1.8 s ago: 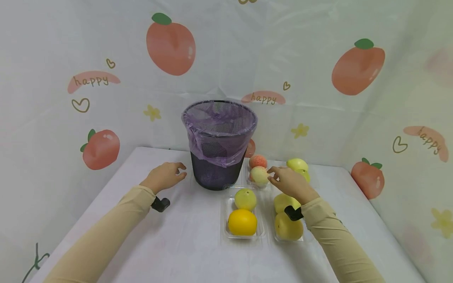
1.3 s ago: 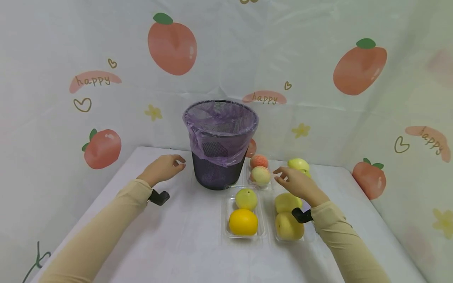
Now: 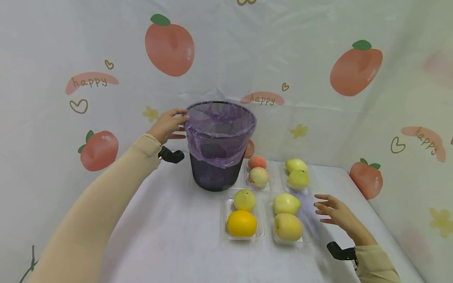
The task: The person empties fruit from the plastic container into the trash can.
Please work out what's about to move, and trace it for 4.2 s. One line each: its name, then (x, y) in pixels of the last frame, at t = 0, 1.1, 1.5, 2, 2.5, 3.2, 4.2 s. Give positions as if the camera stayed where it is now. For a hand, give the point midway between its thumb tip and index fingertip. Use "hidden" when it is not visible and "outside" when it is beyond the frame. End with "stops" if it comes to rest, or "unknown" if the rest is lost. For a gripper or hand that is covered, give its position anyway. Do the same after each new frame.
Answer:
right hand: (315, 202) (303, 218) (302, 218) (301, 218) (302, 216) (301, 211) (304, 213)

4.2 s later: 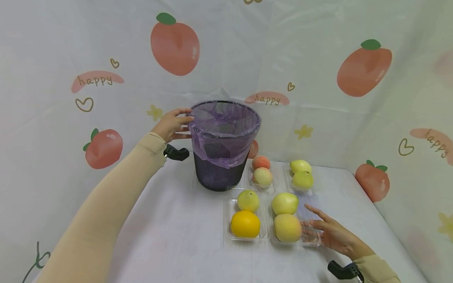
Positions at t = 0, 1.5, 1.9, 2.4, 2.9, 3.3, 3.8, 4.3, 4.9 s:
clear plastic container: (294, 220) (300, 203) (297, 192) (294, 175) (295, 158) (297, 149) (297, 138) (292, 125) (286, 113)
yellow-pink peach: (288, 228) (294, 210) (292, 198) (289, 181) (289, 162) (290, 152) (289, 142) (285, 127) (278, 116)
pale yellow-green pear: (285, 204) (292, 189) (290, 177) (288, 160) (289, 143) (291, 134) (292, 124) (291, 111) (287, 99)
right hand: (309, 215) (318, 201) (315, 189) (313, 173) (313, 154) (316, 146) (315, 134) (312, 118) (305, 102)

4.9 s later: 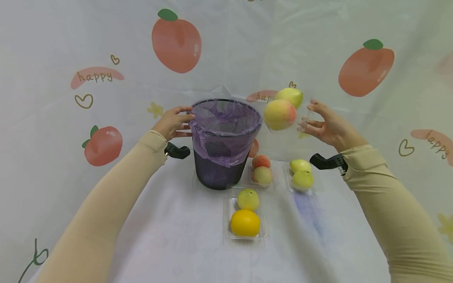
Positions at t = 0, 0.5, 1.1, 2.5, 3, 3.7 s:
clear plastic container: (287, 112) (280, 104) (274, 98) (271, 92) (268, 90) (266, 88)
yellow-pink peach: (280, 115) (272, 108) (266, 105) (261, 103) stops
pale yellow-green pear: (289, 98) (283, 91) (277, 86) (271, 80) (267, 79) (264, 77)
right hand: (308, 101) (299, 90) (290, 81) (281, 77) (277, 76) (273, 75)

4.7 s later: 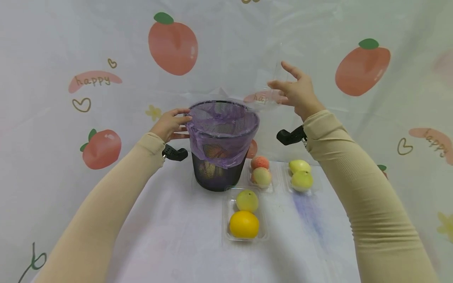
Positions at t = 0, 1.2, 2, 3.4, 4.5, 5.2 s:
clear plastic container: (268, 82) (293, 124) (300, 190) (300, 221) stops
right hand: (274, 70) (317, 120) (318, 185) (321, 213) (324, 218) (323, 220)

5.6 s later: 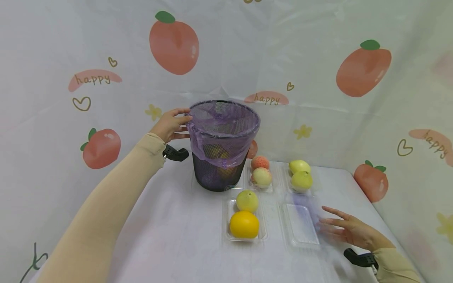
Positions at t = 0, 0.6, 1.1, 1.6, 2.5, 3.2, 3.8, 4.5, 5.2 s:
right hand: (328, 216) (319, 190) (281, 200) (268, 207) (260, 214) (258, 214) (259, 211) stops

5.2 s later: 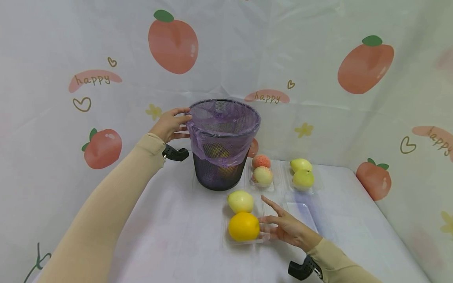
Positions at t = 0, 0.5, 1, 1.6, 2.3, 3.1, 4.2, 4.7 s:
clear plastic container: (247, 217) (251, 213) (259, 204) (271, 193) (281, 172) (286, 133) (283, 106) (280, 100)
bright yellow lemon: (244, 226) (248, 222) (256, 213) (269, 202) (281, 178) (283, 137) (277, 110) (274, 105)
pale yellow-green pear: (241, 202) (244, 197) (252, 188) (264, 176) (276, 155) (281, 115) (282, 90) (280, 85)
right hand: (261, 209) (266, 204) (276, 197) (290, 186) (305, 163) (307, 123) (302, 90) (296, 83)

